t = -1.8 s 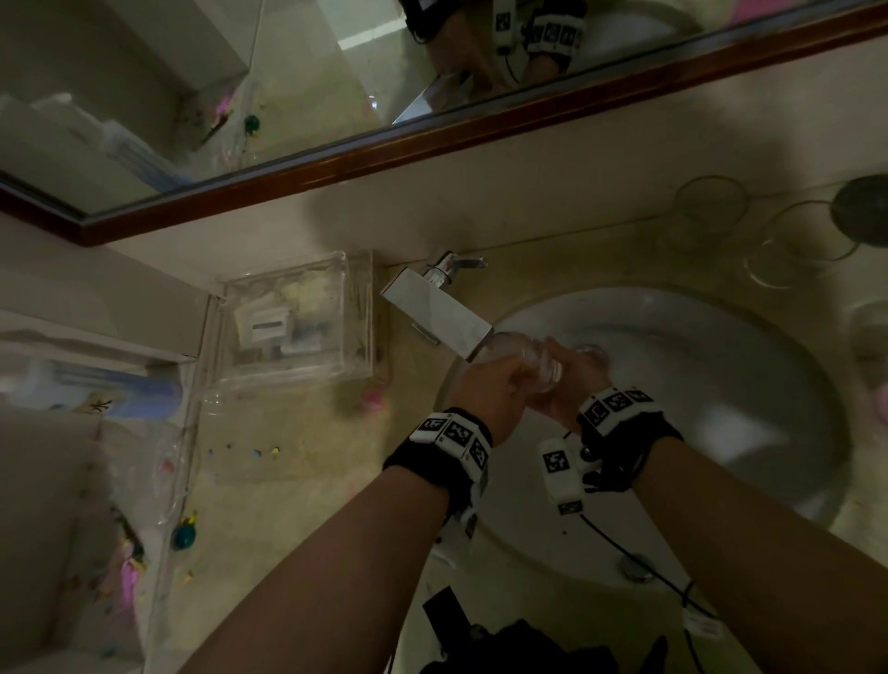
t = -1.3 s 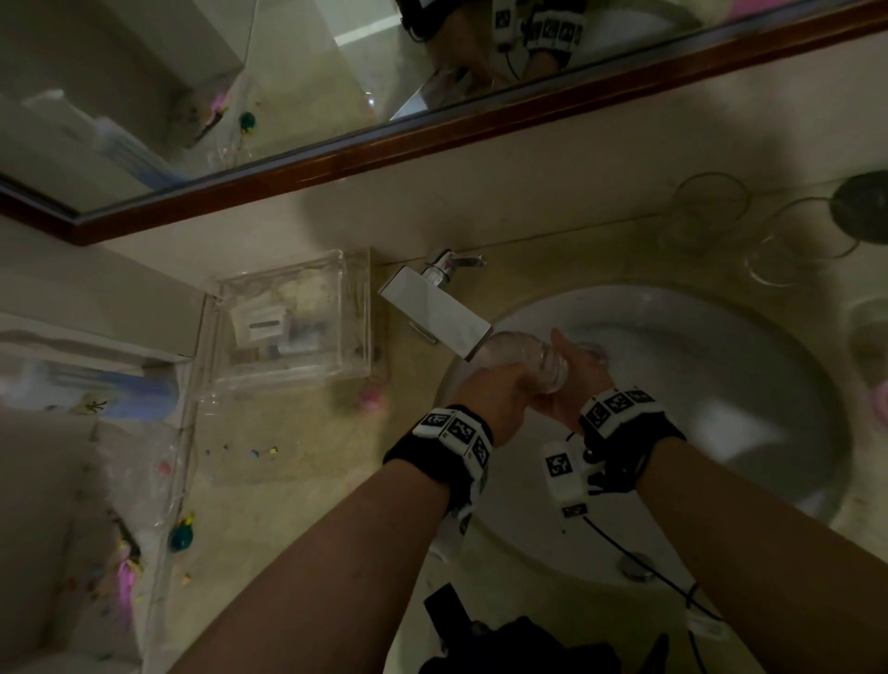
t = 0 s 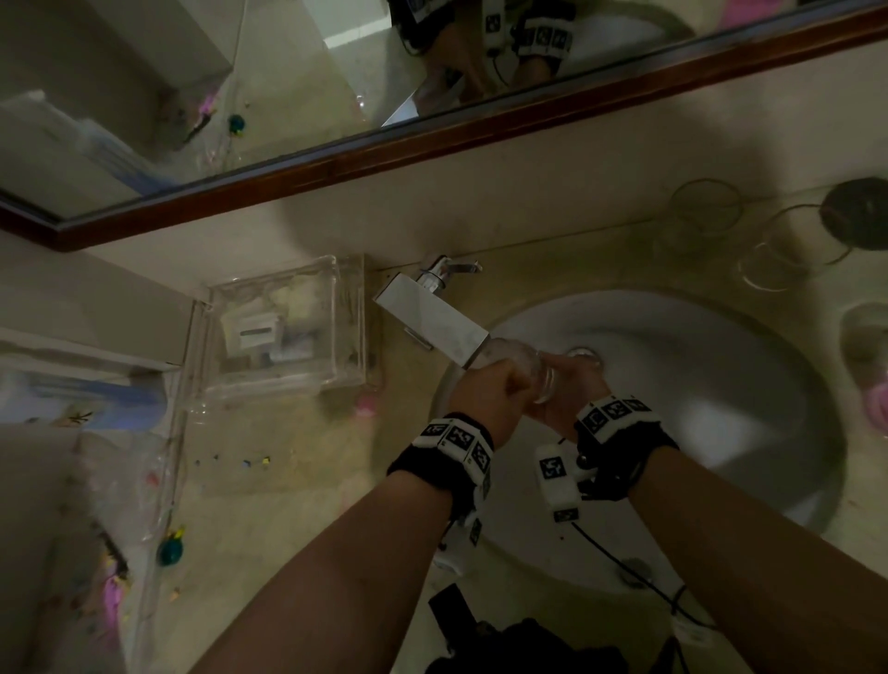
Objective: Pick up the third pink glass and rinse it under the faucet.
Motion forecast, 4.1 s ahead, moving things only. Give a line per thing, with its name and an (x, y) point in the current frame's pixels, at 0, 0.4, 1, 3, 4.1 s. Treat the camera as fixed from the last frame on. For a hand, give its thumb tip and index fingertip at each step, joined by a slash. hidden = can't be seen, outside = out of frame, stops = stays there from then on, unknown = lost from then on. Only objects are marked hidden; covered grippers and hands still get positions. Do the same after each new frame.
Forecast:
left hand: (529, 384)/(523, 383) (527, 382)/(523, 381) (534, 394)/(544, 387) stops
right hand: (537, 359)/(519, 365) (518, 365)/(507, 367) (532, 362)/(526, 354) (508, 364)/(523, 361) (514, 372)/(537, 360)

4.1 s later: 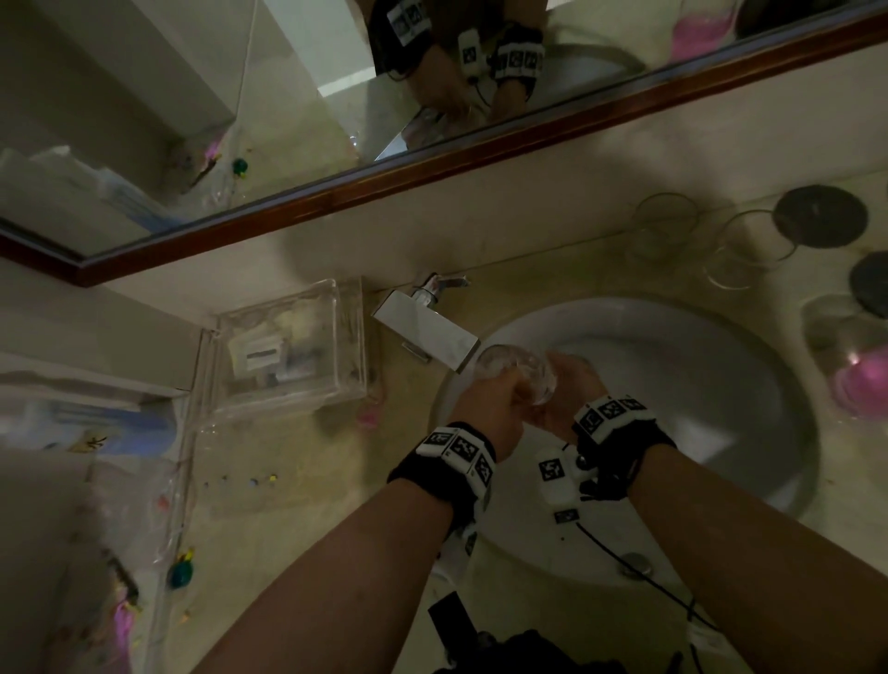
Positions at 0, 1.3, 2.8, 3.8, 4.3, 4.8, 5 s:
left hand: (517, 400)/(528, 386) (523, 394)/(534, 390) (519, 386)/(514, 376) (518, 390)/(532, 385) (515, 391)/(524, 389) (523, 388)/(530, 388) (529, 385)/(527, 384)
right hand: (506, 377)/(529, 367) (504, 373)/(518, 362) (535, 351)/(508, 367) (537, 357)/(512, 368) (499, 363)/(521, 365) (510, 359)/(523, 361) (537, 347)/(507, 366)

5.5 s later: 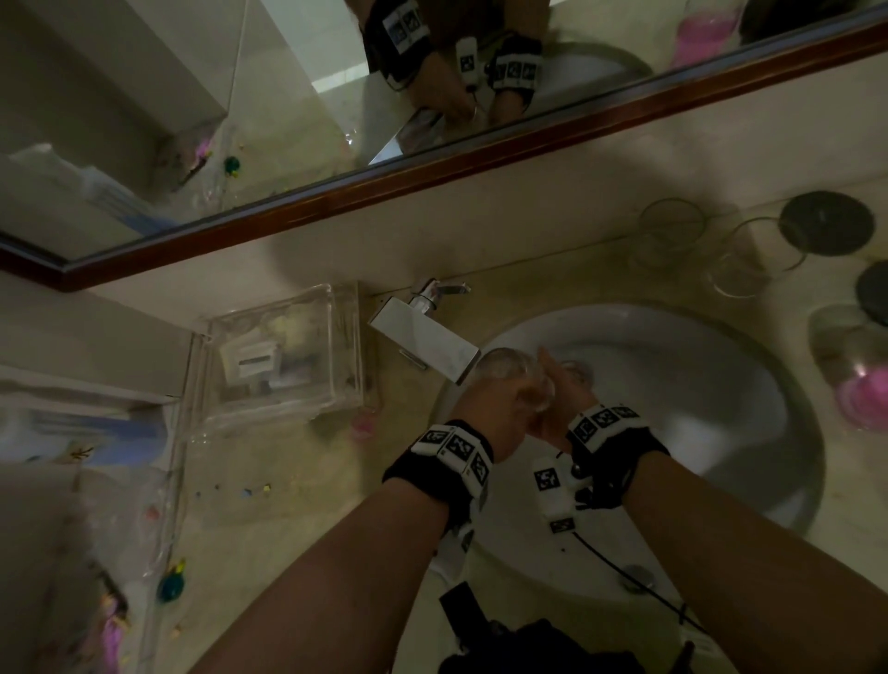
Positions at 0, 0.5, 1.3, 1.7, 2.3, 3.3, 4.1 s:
left hand: (532, 393)/(540, 387) (520, 409)/(532, 402) (529, 399)/(538, 399) stops
right hand: (531, 353)/(503, 376) (526, 358)/(525, 374) unknown

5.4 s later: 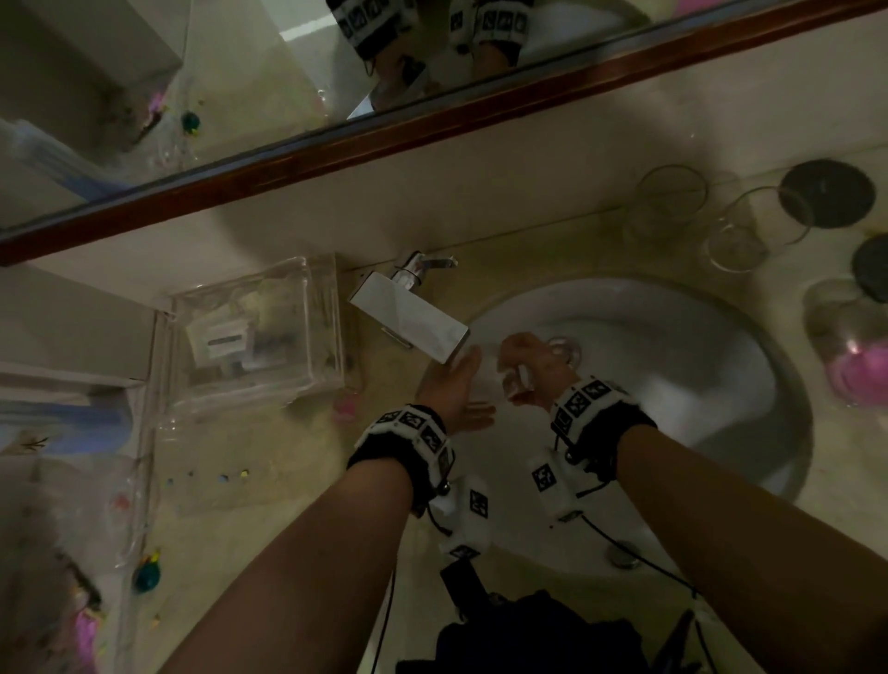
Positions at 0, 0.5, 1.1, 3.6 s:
clear drinking glass: (497, 372) (476, 373) (477, 368) (492, 373)
left hand: (478, 347)/(483, 358) (464, 358)/(450, 360) (482, 356)/(464, 349) (486, 351)/(487, 356)
right hand: (505, 361)/(500, 354) (485, 357)/(483, 355) (485, 335)/(489, 364) (500, 352)/(501, 345)

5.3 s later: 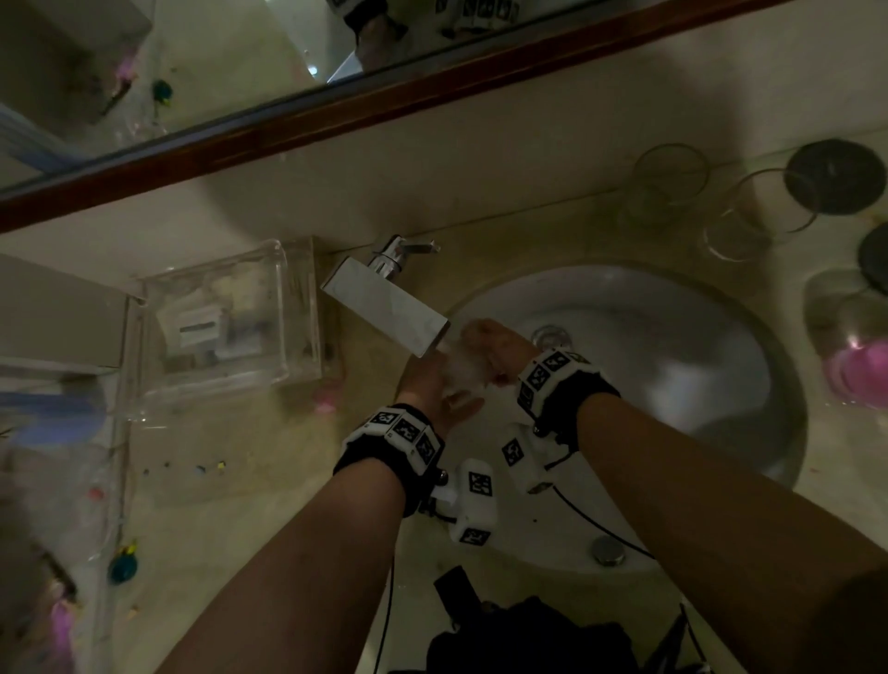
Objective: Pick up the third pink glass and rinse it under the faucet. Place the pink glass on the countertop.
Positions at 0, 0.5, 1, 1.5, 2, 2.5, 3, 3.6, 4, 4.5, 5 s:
clear drinking glass: (468, 361) (466, 361) (466, 358) (475, 357) (484, 372) (506, 403) (504, 368) (550, 351) (547, 348) (600, 350) (846, 300)
right hand: (472, 343)/(468, 340) (467, 334)/(464, 359) (472, 318)/(469, 353) (481, 336)/(484, 348) (506, 344)/(475, 360) (520, 391)/(523, 376) (489, 380)/(524, 289) (543, 376)/(545, 270) (536, 376)/(555, 268) (636, 391)/(670, 298) outside

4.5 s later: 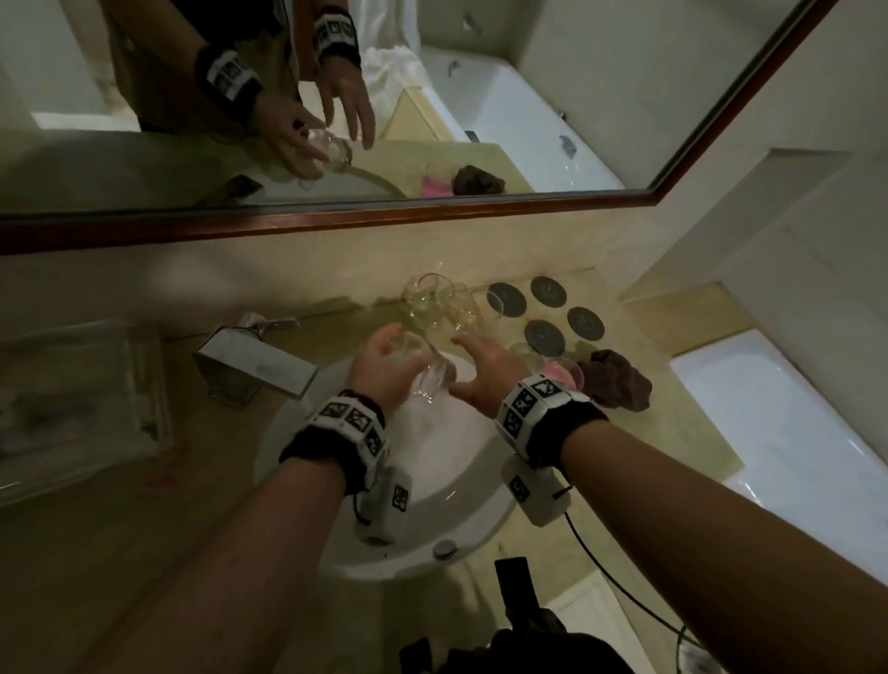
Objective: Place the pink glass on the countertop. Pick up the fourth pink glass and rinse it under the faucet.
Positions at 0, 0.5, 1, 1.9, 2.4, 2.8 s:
clear drinking glass: (423, 367) (520, 338) (531, 334) (548, 325) stops
glass with pink liquid: (556, 374) (556, 374) (556, 374) (563, 378) (570, 376) (550, 353)
left hand: (424, 353)/(401, 325) (533, 352)/(528, 329) (538, 351)/(537, 330) (584, 394)/(574, 349) (584, 383)/(579, 363) (576, 367)/(555, 338)
right hand: (446, 383)/(452, 335) (553, 359)/(551, 336) (576, 346)/(570, 325) (597, 350)/(587, 335) (616, 367)/(609, 349) (593, 343)/(581, 325)

